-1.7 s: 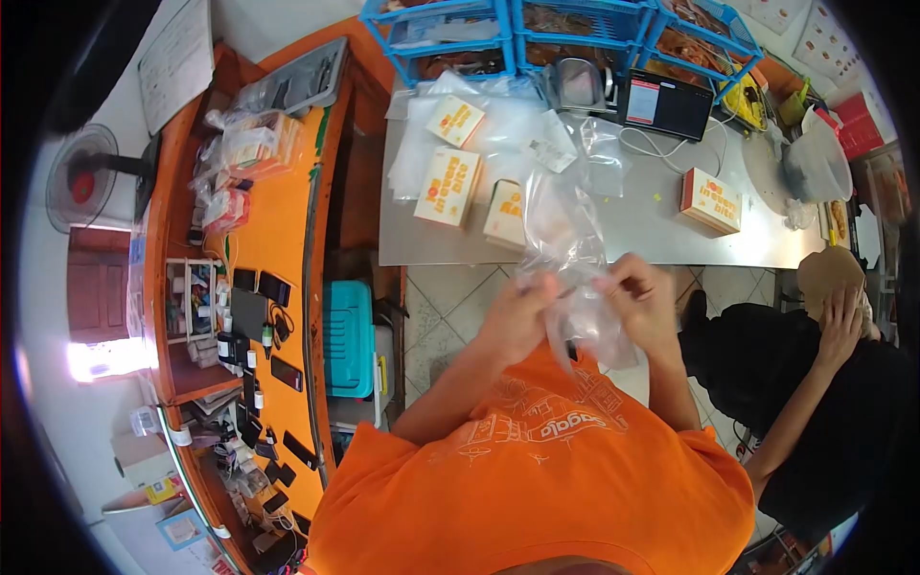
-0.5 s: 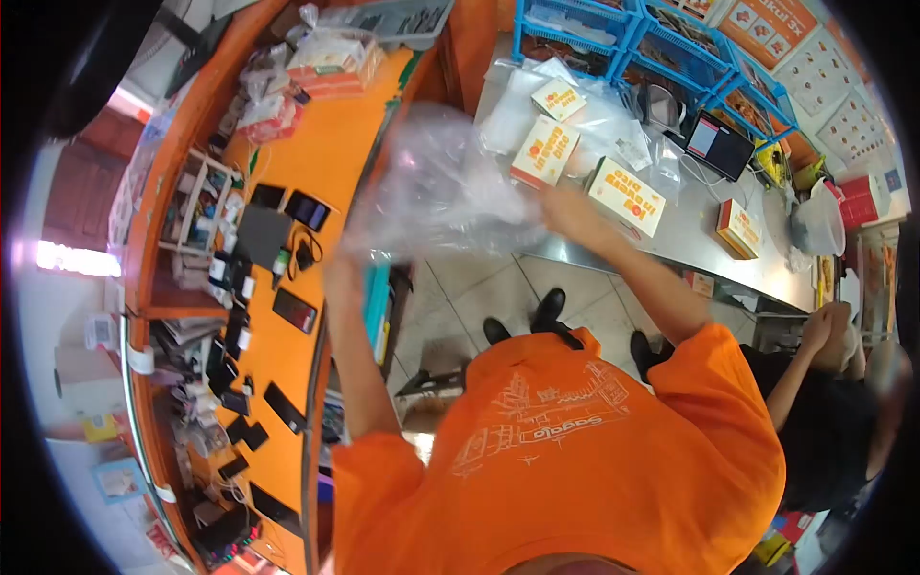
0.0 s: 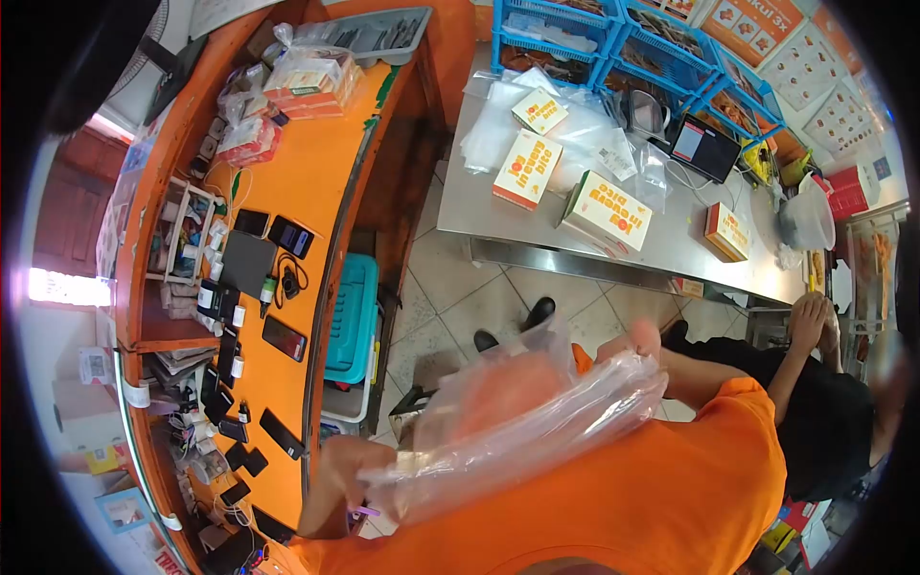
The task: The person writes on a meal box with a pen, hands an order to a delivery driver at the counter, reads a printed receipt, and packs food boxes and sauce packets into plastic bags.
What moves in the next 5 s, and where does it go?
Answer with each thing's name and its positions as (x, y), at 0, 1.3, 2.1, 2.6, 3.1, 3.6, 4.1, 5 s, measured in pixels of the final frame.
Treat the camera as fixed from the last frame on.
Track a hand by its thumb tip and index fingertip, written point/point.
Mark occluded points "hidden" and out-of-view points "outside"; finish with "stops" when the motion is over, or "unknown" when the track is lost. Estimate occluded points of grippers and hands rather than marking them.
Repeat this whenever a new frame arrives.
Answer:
clear plastic carrier bag: (517, 424) (507, 400) (664, 267) (703, 232) (695, 246) (706, 226) (726, 245) (724, 234)
medium printed meal box, red-orange sides: (726, 231) (726, 231) (726, 231) (720, 234) (747, 279) (739, 261) (706, 236) (718, 224)
left hand: (366, 476)/(390, 470) (341, 350)/(396, 338) (621, 240)/(622, 209) (689, 235)/(671, 202) (670, 235)/(668, 215) (696, 234)/(694, 204) (677, 241)/(683, 206) (709, 235)/(710, 213)
right hand: (615, 371)/(604, 387) (625, 346)/(596, 348) (705, 281)/(719, 238) (735, 243)/(749, 276) (761, 286)/(750, 294) (754, 251)/(742, 242) (710, 220)/(700, 217) (726, 226)/(733, 225)

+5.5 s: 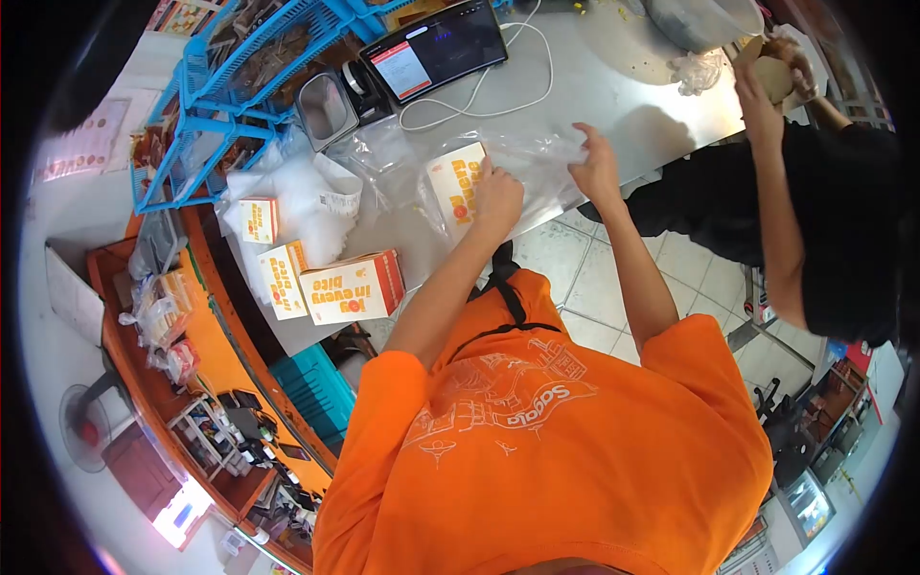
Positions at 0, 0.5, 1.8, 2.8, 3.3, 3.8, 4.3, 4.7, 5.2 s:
clear plastic carrier bag: (525, 175) (515, 170) (508, 170) (500, 179) (500, 179) (500, 179) (510, 179) (526, 178) (493, 175)
large printed meal box: (352, 289) (352, 289) (352, 289) (361, 303) (551, 198) (531, 162) (530, 147) (536, 146) (527, 145)
left hand: (509, 196)/(511, 193) (534, 211)/(535, 197) (516, 215)/(508, 175) (346, 311)/(370, 296) (517, 214)/(492, 189) (513, 196)/(497, 170) (555, 202)/(564, 155) (561, 200)/(562, 155) (419, 167)/(417, 180)
right hand: (570, 163)/(579, 129) (553, 128)/(555, 114) (555, 176)/(545, 153) (353, 305)/(365, 269) (567, 199)/(559, 197) (563, 161)/(557, 162) (580, 200)/(568, 176) (610, 201)/(609, 199) (562, 102)/(561, 102)

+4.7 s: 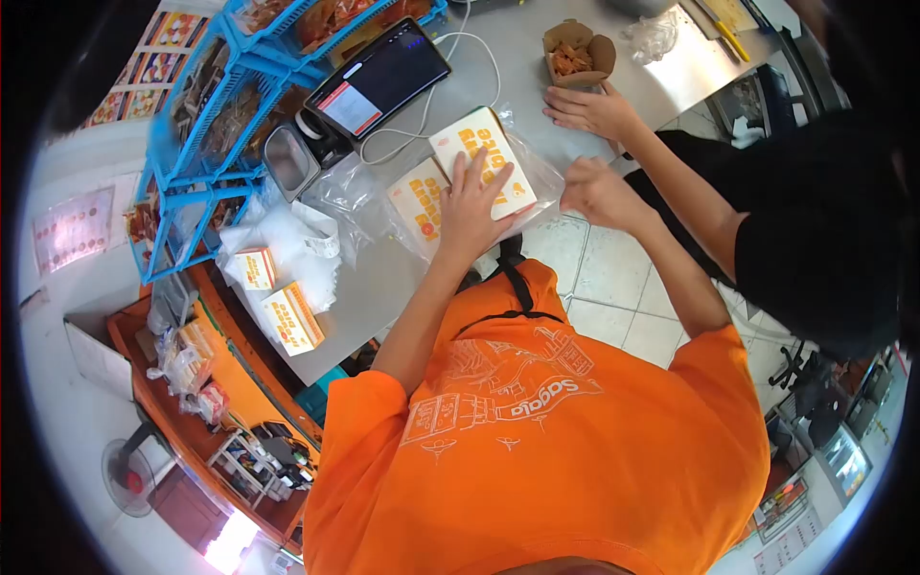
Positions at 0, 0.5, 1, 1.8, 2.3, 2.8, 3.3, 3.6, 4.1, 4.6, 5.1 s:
clear plastic carrier bag: (482, 194) (456, 193) (448, 186) (465, 188) stops
medium printed meal box, yellow sides: (293, 319) (293, 319) (293, 319) (293, 319) (293, 319) (293, 319) (293, 319) (293, 319) (293, 319) (287, 322) (285, 337)
long printed receipt: (318, 233) (318, 233) (318, 233) (318, 233) (315, 224) (294, 306) (252, 343) (252, 350) (263, 317) (318, 241) (324, 246)
left hand: (515, 213)/(507, 168) (382, 200)/(385, 212) (380, 218)/(365, 216) (429, 252)/(427, 253) (315, 255)/(306, 247) (241, 330)/(245, 302) (177, 356)/(178, 333) (173, 366)/(174, 344) (187, 332)/(190, 311) (285, 332)/(281, 323) (288, 360)/(283, 349)
right hand: (569, 202)/(568, 200) (505, 109)/(506, 108) (525, 106)/(521, 101) (552, 136)/(549, 130) (539, 131)/(534, 109) (283, 338)/(277, 317) (278, 395)/(279, 390) (280, 401)/(281, 395) (288, 367)/(295, 364) (328, 301)/(330, 280) (305, 349)/(300, 316)

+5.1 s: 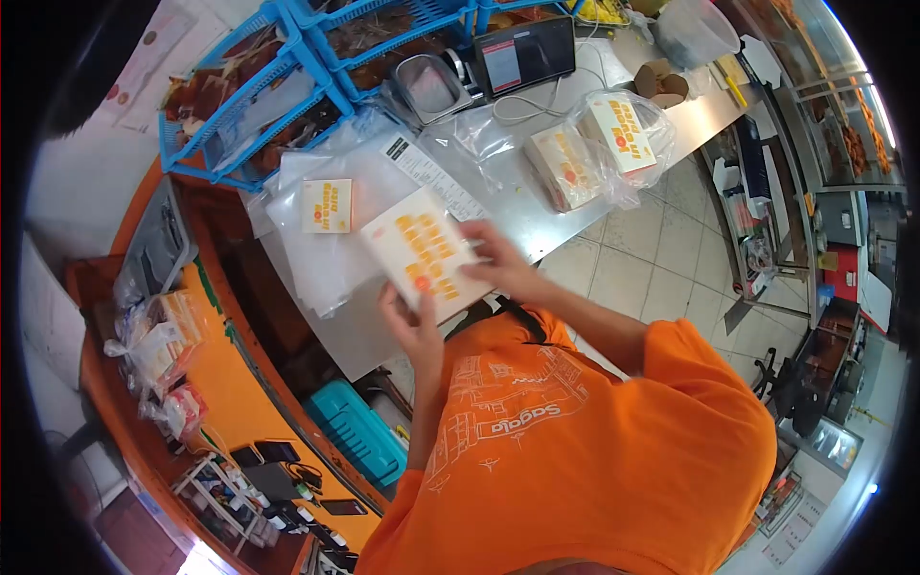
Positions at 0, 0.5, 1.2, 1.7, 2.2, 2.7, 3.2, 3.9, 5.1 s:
clear plastic carrier bag: (601, 151) (598, 153) (616, 147) (611, 144) (594, 144) (609, 142) (624, 127) (649, 120) (621, 135)
medium printed meal box, yellow sides: (427, 256) (663, 146) (585, 144) (587, 153) stops
small printed snack box: (328, 206) (328, 206) (328, 206) (328, 206) (328, 206) (331, 201) (464, 142) (621, 121) (607, 135)
left hand: (420, 294)/(406, 281) (598, 158)/(562, 143) (592, 190)/(591, 191) (606, 175)/(581, 158) (593, 204)/(556, 162) (352, 199)/(288, 198) (496, 155)/(455, 108) (623, 124)/(630, 125) (617, 129)/(620, 134)
right hand: (466, 270)/(460, 229) (690, 151)/(681, 128) (615, 136)/(612, 123) (641, 126)/(640, 122) (639, 122)/(636, 118) (702, 100)/(700, 101) (535, 167)/(541, 124) (638, 127)/(625, 111) (651, 107)/(660, 97)

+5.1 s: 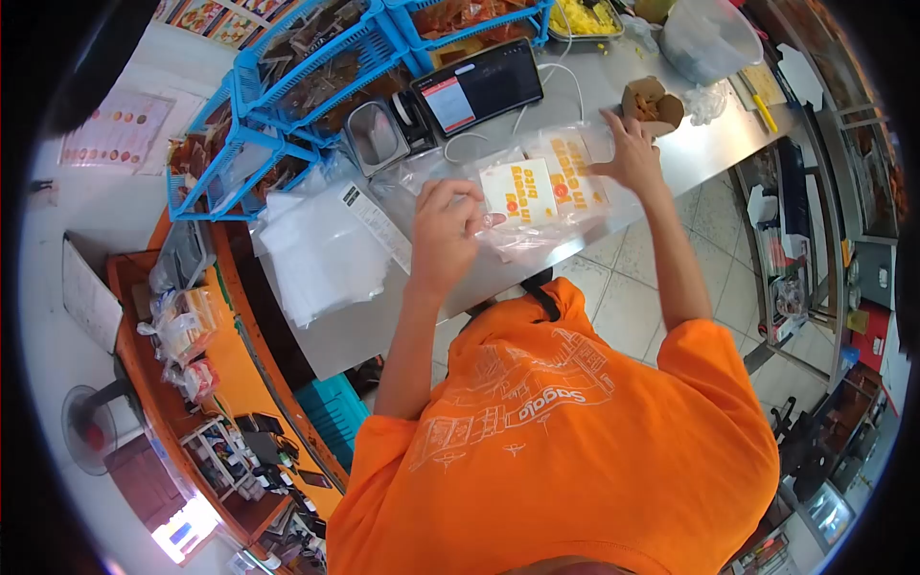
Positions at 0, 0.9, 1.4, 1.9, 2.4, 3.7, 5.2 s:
clear plastic carrier bag: (532, 194) (565, 179) (438, 249) (284, 379) (325, 353) (291, 349) (317, 369)
large printed meal box: (572, 172) (572, 172) (532, 207) (314, 347) (354, 332) stops
medium printed meal box, yellow sides: (503, 165) (503, 165) (429, 217) (270, 369) (327, 365) stops
small printed snack box: (517, 194) (517, 194) (464, 252) (287, 384) (300, 342) stops
long printed receipt: (378, 226) (378, 226) (378, 226) (378, 226) (378, 226) (378, 226) (391, 251)
left hand: (476, 208)/(464, 221) (424, 196)/(421, 129) (146, 374)/(196, 264) (193, 420)/(193, 390) (268, 393)/(275, 379) (273, 369)/(272, 358) (366, 218)/(349, 229)
right hand: (597, 149)/(613, 134) (659, 98)/(660, 91) (594, 51)/(572, 35) (249, 362)/(220, 310) (356, 293)/(373, 272) (335, 233)/(338, 236) (418, 152)/(433, 163)

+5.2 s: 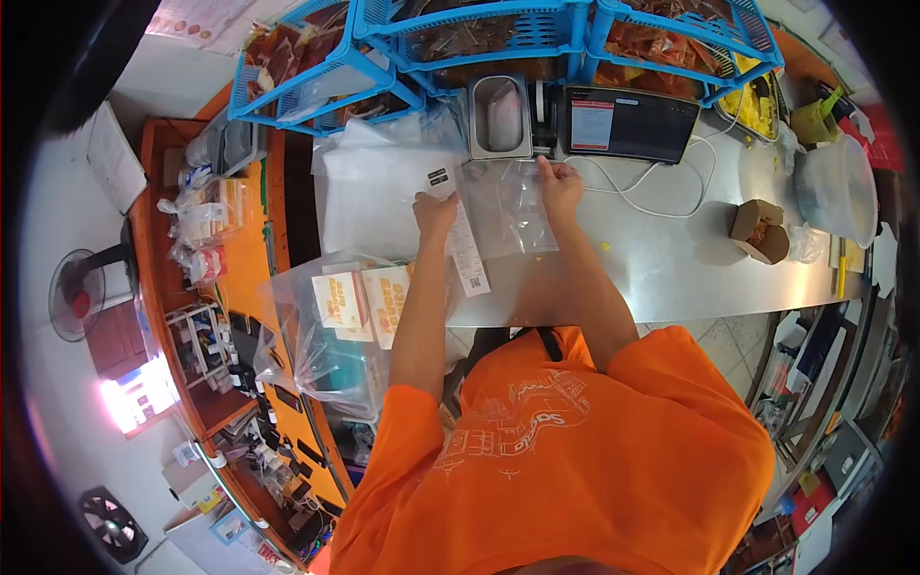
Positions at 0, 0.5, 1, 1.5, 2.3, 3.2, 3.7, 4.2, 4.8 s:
long printed receipt: (459, 230) (447, 205) (285, 462) (396, 422) (379, 350) (352, 338) (388, 331) (382, 333) (390, 326)
left hand: (451, 193)/(427, 195) (445, 203)/(441, 206) (273, 461)/(259, 442) (355, 391)/(364, 386) (340, 346)/(343, 342) (333, 354)/(336, 347) (361, 342)/(352, 339) (365, 349)/(345, 348) (376, 345)/(368, 336)
right hand: (538, 158)/(546, 174) (538, 156)/(552, 167) (580, 151)/(586, 155) (298, 417)/(258, 386) (362, 381)/(332, 336) (363, 357)/(321, 330) (396, 351)/(347, 330) (390, 355)/(365, 341) (400, 355)/(360, 327)

